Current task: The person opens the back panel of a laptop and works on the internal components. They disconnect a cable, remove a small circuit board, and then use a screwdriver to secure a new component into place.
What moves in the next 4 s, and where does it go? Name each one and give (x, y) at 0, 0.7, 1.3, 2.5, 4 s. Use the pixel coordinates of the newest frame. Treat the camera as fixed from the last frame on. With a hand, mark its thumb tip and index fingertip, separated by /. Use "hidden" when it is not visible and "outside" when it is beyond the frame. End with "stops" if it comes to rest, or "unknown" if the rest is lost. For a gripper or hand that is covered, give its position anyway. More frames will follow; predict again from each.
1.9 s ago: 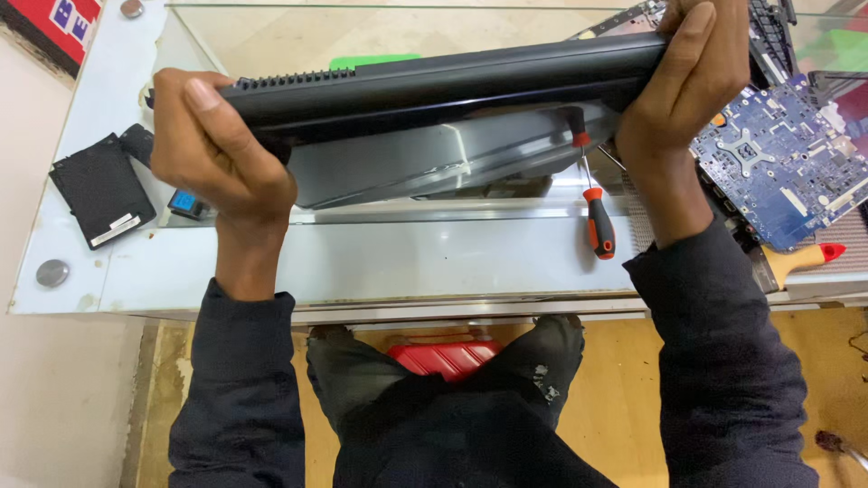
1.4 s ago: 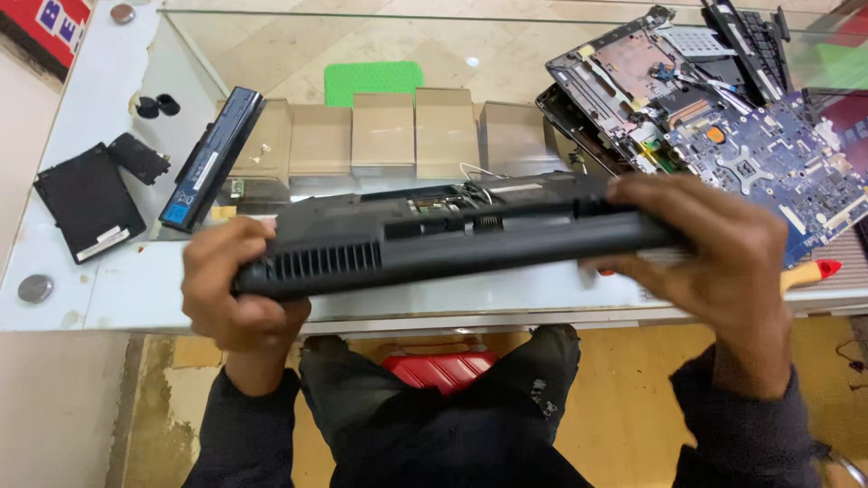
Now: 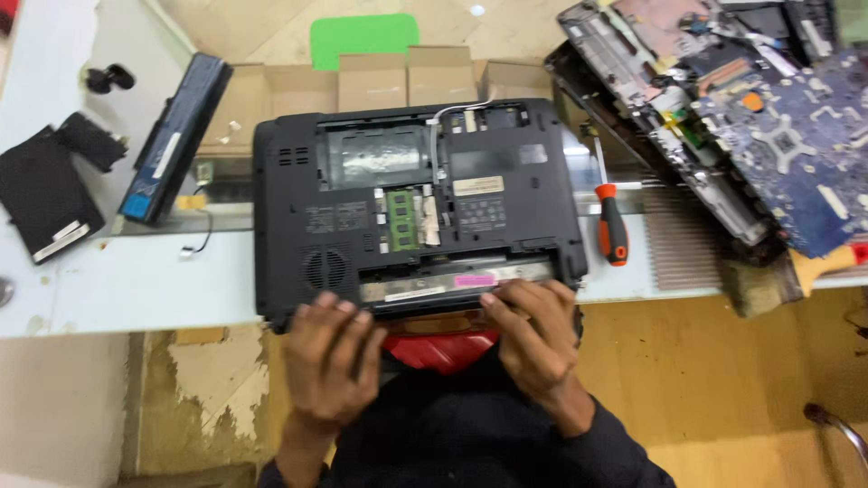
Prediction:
black laptop: (416, 211) (399, 207) stops
left hand: (381, 330)/(360, 316) (433, 309)/(438, 299) (444, 316)/(444, 307) (357, 289)/(341, 262) (392, 243)/(397, 201)
right hand: (502, 301)/(489, 295) (542, 312)/(567, 277) (541, 297)/(554, 270) (459, 304)/(486, 247) (462, 300)/(488, 249)

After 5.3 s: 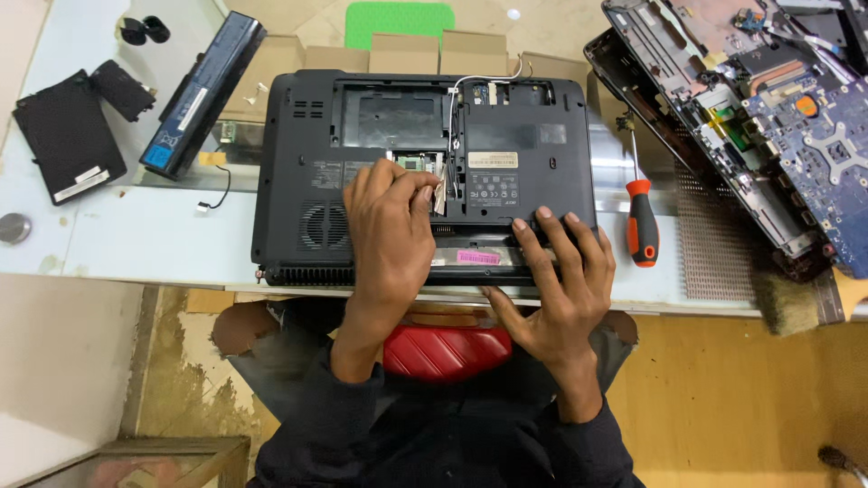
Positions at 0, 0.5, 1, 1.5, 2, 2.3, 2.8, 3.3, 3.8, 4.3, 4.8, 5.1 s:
black laptop: (426, 180) (426, 180) (426, 180) (426, 180) (432, 194) (440, 201) (435, 209) stops
thin white antenna cable: (453, 98) (453, 98) (453, 98) (453, 98) (453, 98) (449, 105) (446, 129) (441, 141) (437, 147) (441, 143) (449, 149) (448, 155)
left hand: (428, 188)/(438, 189) (425, 191)/(438, 169) (423, 205)/(441, 163) (396, 182)/(450, 152) (403, 104)/(419, 80) (431, 116)/(468, 102) (450, 180)/(453, 174) (450, 166)/(448, 161) (450, 177)/(446, 173) (461, 197)/(458, 188) (439, 161)/(464, 168) (457, 191)/(449, 188)
right hand: (481, 280)/(517, 226) (487, 279)/(516, 228) (499, 281)/(516, 236) (507, 281)/(514, 240) (528, 277)/(539, 251) (584, 288)/(564, 266) (493, 207)/(479, 189) (484, 212)/(472, 192) (491, 211)/(469, 186) (494, 215)/(470, 196) stops

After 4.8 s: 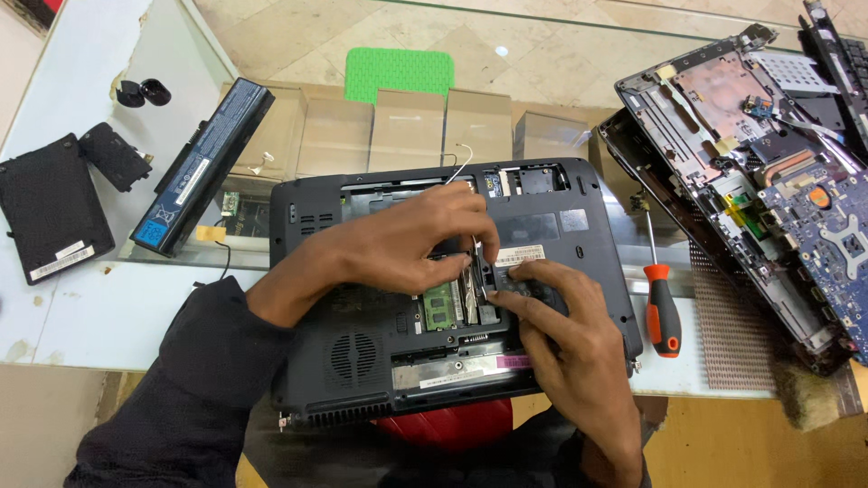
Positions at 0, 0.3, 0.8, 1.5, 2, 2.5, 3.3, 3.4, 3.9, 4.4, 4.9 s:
thin white antenna cable: (471, 237) (468, 240) (466, 237) (468, 237) (469, 232) (469, 228) (473, 225) (473, 224) (475, 217) stops
left hand: (463, 255)/(489, 264) (481, 287)/(472, 281) (464, 237)/(486, 243) (468, 263)/(473, 270) (450, 264)/(473, 290) (449, 268)/(477, 293) (452, 268)/(475, 298) (447, 274)/(470, 292) (450, 276)/(474, 297) (449, 272)/(474, 289) (448, 266)/(477, 283)
right hand: (527, 312)/(495, 297) (520, 314)/(494, 297) (520, 305)/(502, 286) (491, 298)/(496, 287) (491, 296)/(489, 290) (488, 296)/(495, 291) (511, 293)/(509, 283) (496, 288)/(507, 280) (494, 302)/(505, 281) stops

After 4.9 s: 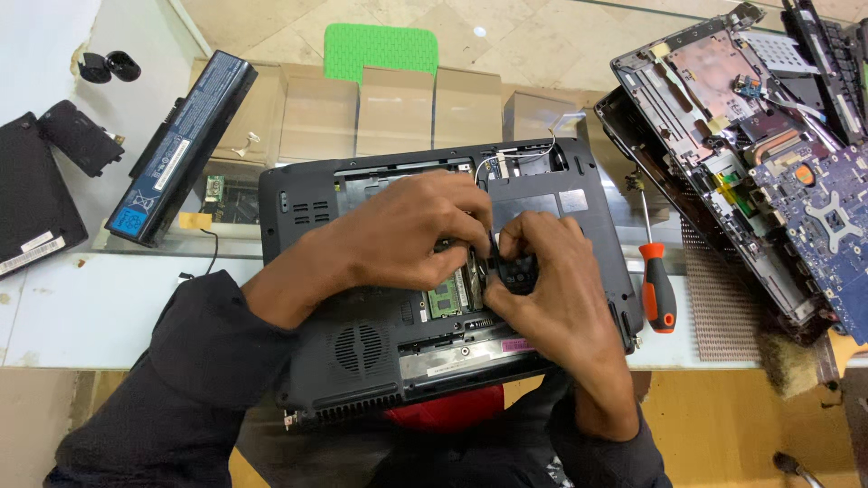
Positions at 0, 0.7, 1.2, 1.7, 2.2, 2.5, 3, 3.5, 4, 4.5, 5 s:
thin white antenna cable: (479, 194) (476, 193) (477, 193) (476, 191) (475, 188) (473, 188) (474, 183) (475, 183) (461, 165) (455, 164) (448, 170)
left hand: (454, 247)/(483, 264) (446, 183)/(479, 190) (455, 217)/(476, 231) (459, 207)/(474, 220) (458, 193)/(471, 190) (456, 187)/(471, 183) (451, 182)/(476, 167) (448, 186)/(477, 191) (465, 164)/(487, 118) (463, 149)/(476, 118) (494, 138)/(495, 127)
right hand: (500, 283)/(509, 264) (498, 282)/(493, 237) (497, 278)/(476, 234) (493, 280)/(473, 250) (492, 282)/(479, 250) (495, 285)/(491, 255) (588, 287)/(581, 258) (549, 161)/(535, 155) (513, 142)/(521, 144) (506, 124)/(513, 123) (528, 123)/(516, 99)

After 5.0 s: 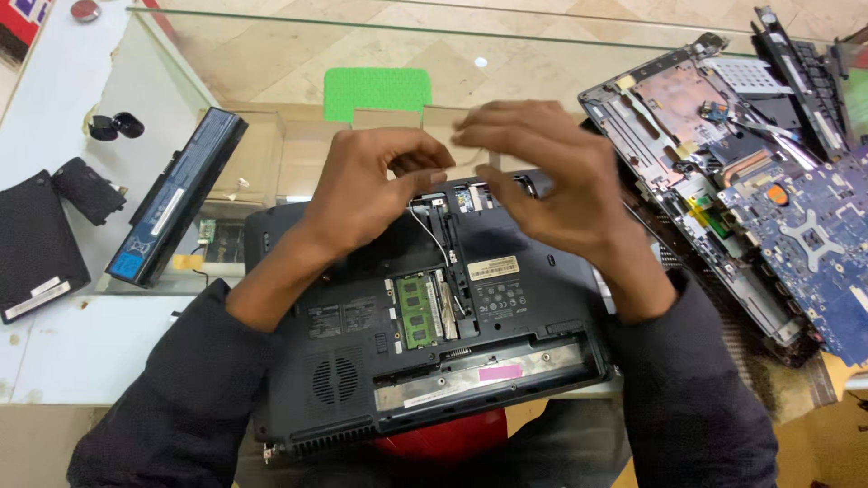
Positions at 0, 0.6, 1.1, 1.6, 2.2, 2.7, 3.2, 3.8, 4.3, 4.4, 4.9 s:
thin white antenna cable: (411, 209) (392, 232) (394, 226) (397, 224) (398, 223) (400, 221) (405, 222) (413, 223) (413, 227) (409, 227) (400, 234)
left hand: (452, 178)/(451, 168) (403, 210)/(412, 217) (404, 204)/(413, 214) (406, 195)/(407, 212) (429, 205)/(421, 204) (431, 202)/(428, 199) (437, 201)/(428, 197) (423, 197)/(416, 196) (445, 207)/(438, 175) (445, 196)/(444, 176) (394, 190)/(423, 195)
right hand: (474, 165)/(460, 145) (470, 198)/(451, 182) (470, 200)/(453, 188) (469, 201)/(451, 190) (474, 199)/(451, 188) (473, 193)/(455, 188) (471, 192)/(443, 167) (485, 181)/(476, 182) (480, 184)/(473, 181) (470, 189)/(470, 182) (470, 175)/(457, 154)

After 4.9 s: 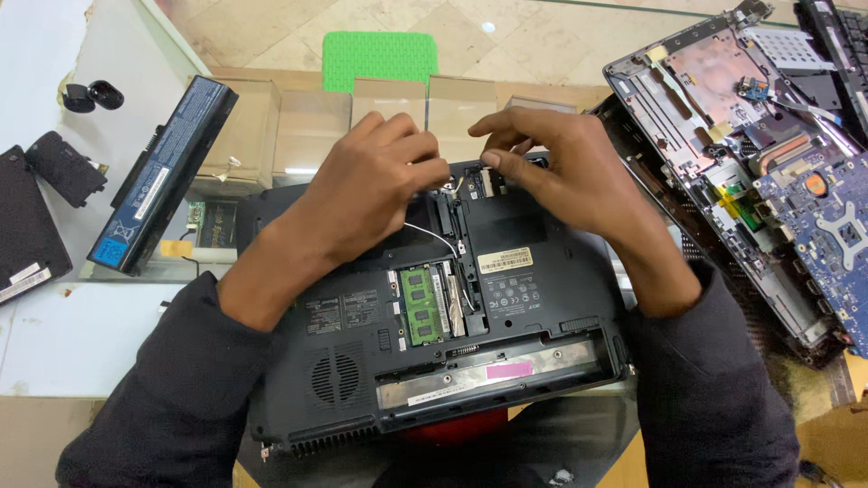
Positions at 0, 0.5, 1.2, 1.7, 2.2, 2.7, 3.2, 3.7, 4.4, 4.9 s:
left hand: (401, 172)/(433, 179) (402, 185)/(425, 186) (417, 177)/(439, 179) (425, 190)/(435, 193) (425, 183)/(437, 185) (426, 188)/(429, 194) (417, 181)/(432, 192) (392, 196)/(436, 192) (436, 195)/(437, 192) (408, 189)/(427, 193)
right hand: (486, 158)/(472, 133) (482, 164)/(474, 148) (482, 186)/(460, 183) (488, 174)/(464, 168) (481, 188)/(451, 189) (497, 184)/(454, 189) (481, 179)/(463, 175) (465, 202)/(468, 192) (475, 168)/(473, 164) (472, 190)/(461, 187)

